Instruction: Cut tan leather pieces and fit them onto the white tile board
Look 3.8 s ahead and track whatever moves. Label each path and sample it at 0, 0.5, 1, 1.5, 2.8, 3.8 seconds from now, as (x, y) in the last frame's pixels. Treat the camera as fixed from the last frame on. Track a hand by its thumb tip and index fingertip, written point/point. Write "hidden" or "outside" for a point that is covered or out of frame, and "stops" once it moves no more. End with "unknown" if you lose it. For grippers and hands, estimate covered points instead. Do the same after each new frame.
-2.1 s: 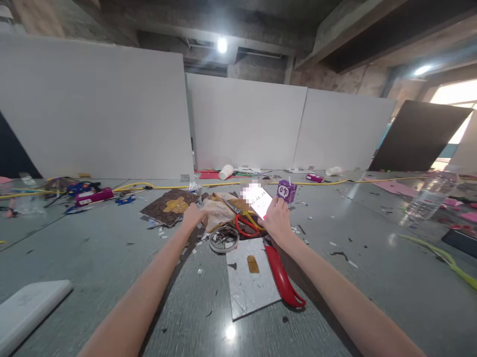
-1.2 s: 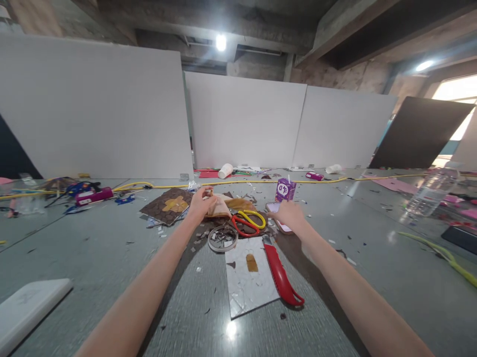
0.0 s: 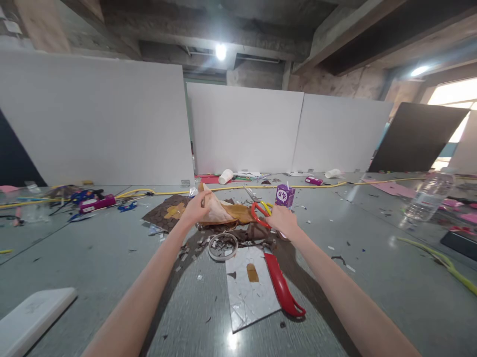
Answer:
red and yellow scissors: (260, 211) (255, 227) (261, 227) stops
large tan leather sheet: (217, 209) (221, 199) (228, 195) (235, 213) (234, 241) (228, 214)
red utility knife: (281, 284) (281, 284) (281, 284) (281, 284) hidden (317, 255)
left hand: (206, 209)/(211, 192) (200, 197)/(219, 179) (207, 199)/(230, 181) (207, 205)/(214, 203) (205, 271)/(211, 277) (228, 189)/(225, 188)
right hand: (266, 218)/(270, 216) (263, 231)/(264, 228) (239, 199)/(240, 191) (259, 207)/(249, 205) unknown

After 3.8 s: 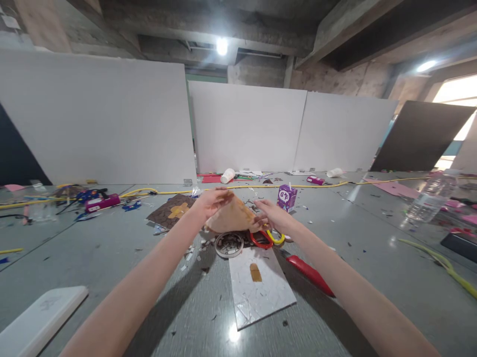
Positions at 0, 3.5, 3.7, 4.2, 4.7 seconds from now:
large tan leather sheet: (232, 215) (243, 223) (243, 222) (245, 220) (242, 215)
black and silver pen: hidden (302, 243) (310, 256) (311, 266) (311, 266)
left hand: (231, 191)/(228, 189) (238, 228)/(231, 222) (237, 229)/(237, 225) (241, 222)/(235, 215) (242, 216)/(239, 211)
right hand: (254, 200)/(252, 207) (297, 245)/(299, 247) (302, 257)/(300, 256) (272, 232)/(266, 229) (256, 219)/(253, 207)

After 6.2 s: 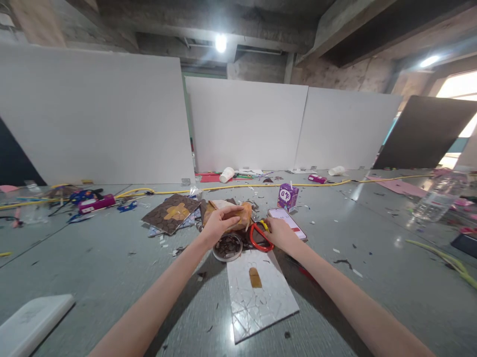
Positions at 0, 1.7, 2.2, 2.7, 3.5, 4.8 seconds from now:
red and yellow scissors: (260, 232) hidden (276, 230) (275, 230) (274, 229) (264, 220)
large tan leather sheet: (238, 215) (241, 215) (236, 212) (239, 213) (240, 215) (244, 223)
left hand: (243, 218)/(244, 208) (239, 219)/(240, 205) (229, 211)/(226, 198) (234, 216)/(232, 201) (236, 218)/(234, 203) (243, 236)/(250, 222)

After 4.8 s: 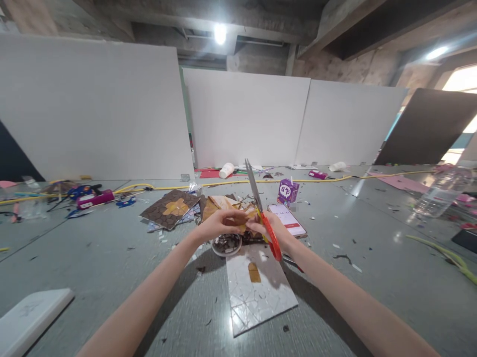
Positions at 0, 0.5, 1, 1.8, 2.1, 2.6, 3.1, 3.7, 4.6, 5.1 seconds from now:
red and yellow scissors: (262, 216) (263, 217) (261, 219) (279, 224) (277, 227) (274, 230) (273, 230) (287, 210) (277, 212) (244, 232)
large tan leather sheet: (242, 219) (243, 220) (242, 221) (237, 216) (239, 217) (242, 219) (242, 220) (241, 216) (242, 213) (228, 216)
left hand: (242, 232)/(249, 218) (243, 225)/(244, 219) (245, 230)/(245, 221) (225, 214)/(229, 204) (225, 214)/(230, 204) (232, 222)/(238, 213) (231, 223)/(238, 213) (225, 213)/(230, 202) (224, 217)/(232, 212) (229, 250)/(228, 234)
right hand: (248, 225)/(251, 226) (249, 224)/(255, 222) (247, 227)/(252, 225) (279, 232)/(289, 235) (277, 239)/(283, 238) (273, 240)/(281, 243) (270, 239)/(280, 245) (283, 217)/(295, 224) (266, 210)/(276, 215) (245, 233)/(246, 232)

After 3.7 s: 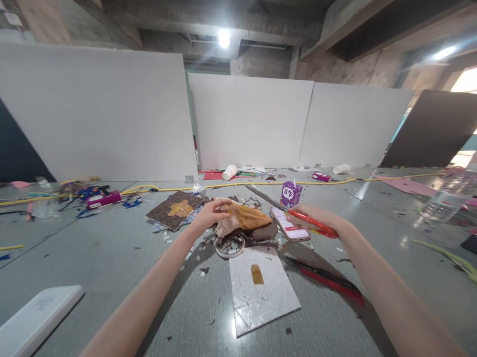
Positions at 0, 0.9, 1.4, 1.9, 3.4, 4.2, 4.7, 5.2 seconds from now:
red and yellow scissors: (291, 212) (281, 214) (248, 233) (236, 248) (229, 246) (277, 236) (279, 244) (285, 251)
large tan leather sheet: (244, 217) (246, 215) (233, 219) stops
small tan leather cutout: hidden hidden (229, 246) hidden hidden hidden hidden (249, 267)
left hand: (229, 214)/(233, 204) (227, 218)/(236, 214) (233, 251)/(232, 235) (232, 258)/(237, 247) (215, 237)/(214, 238) (261, 306)/(266, 308) (239, 260)/(241, 264) (247, 262)/(248, 269)
right hand: (286, 219)/(298, 227) (270, 212)/(279, 218) (248, 234)/(250, 234) (229, 254)/(230, 258) (229, 269)/(236, 250) (294, 249)/(288, 230) (297, 257)/(284, 235) (258, 255)/(251, 255)

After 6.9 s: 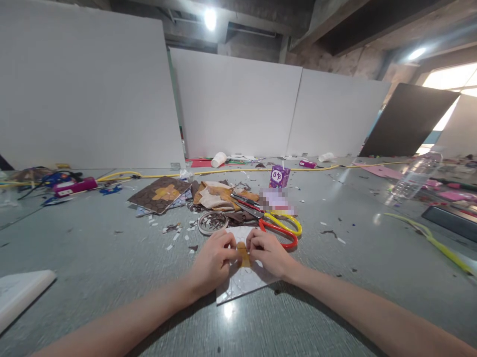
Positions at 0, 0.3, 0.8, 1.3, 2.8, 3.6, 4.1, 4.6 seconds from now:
red and yellow scissors: (273, 223) (273, 223) (273, 223) (273, 223) (262, 198) (255, 207) stops
small tan leather cutout: (242, 251) (243, 252) (243, 253) (244, 246) (225, 183) (226, 185) (223, 189) (223, 188)
left hand: (228, 253)/(240, 264) (235, 257)/(239, 269) (236, 261)/(238, 272) (243, 249)/(246, 244) (229, 179)/(226, 175) (228, 180)/(225, 181) stops
right hand: (253, 254)/(257, 260) (253, 255)/(258, 259) (253, 256)/(256, 258) (247, 249)/(248, 249) (256, 201)/(247, 212) (247, 208)/(256, 228) (248, 209)/(255, 227) (247, 209)/(264, 227)

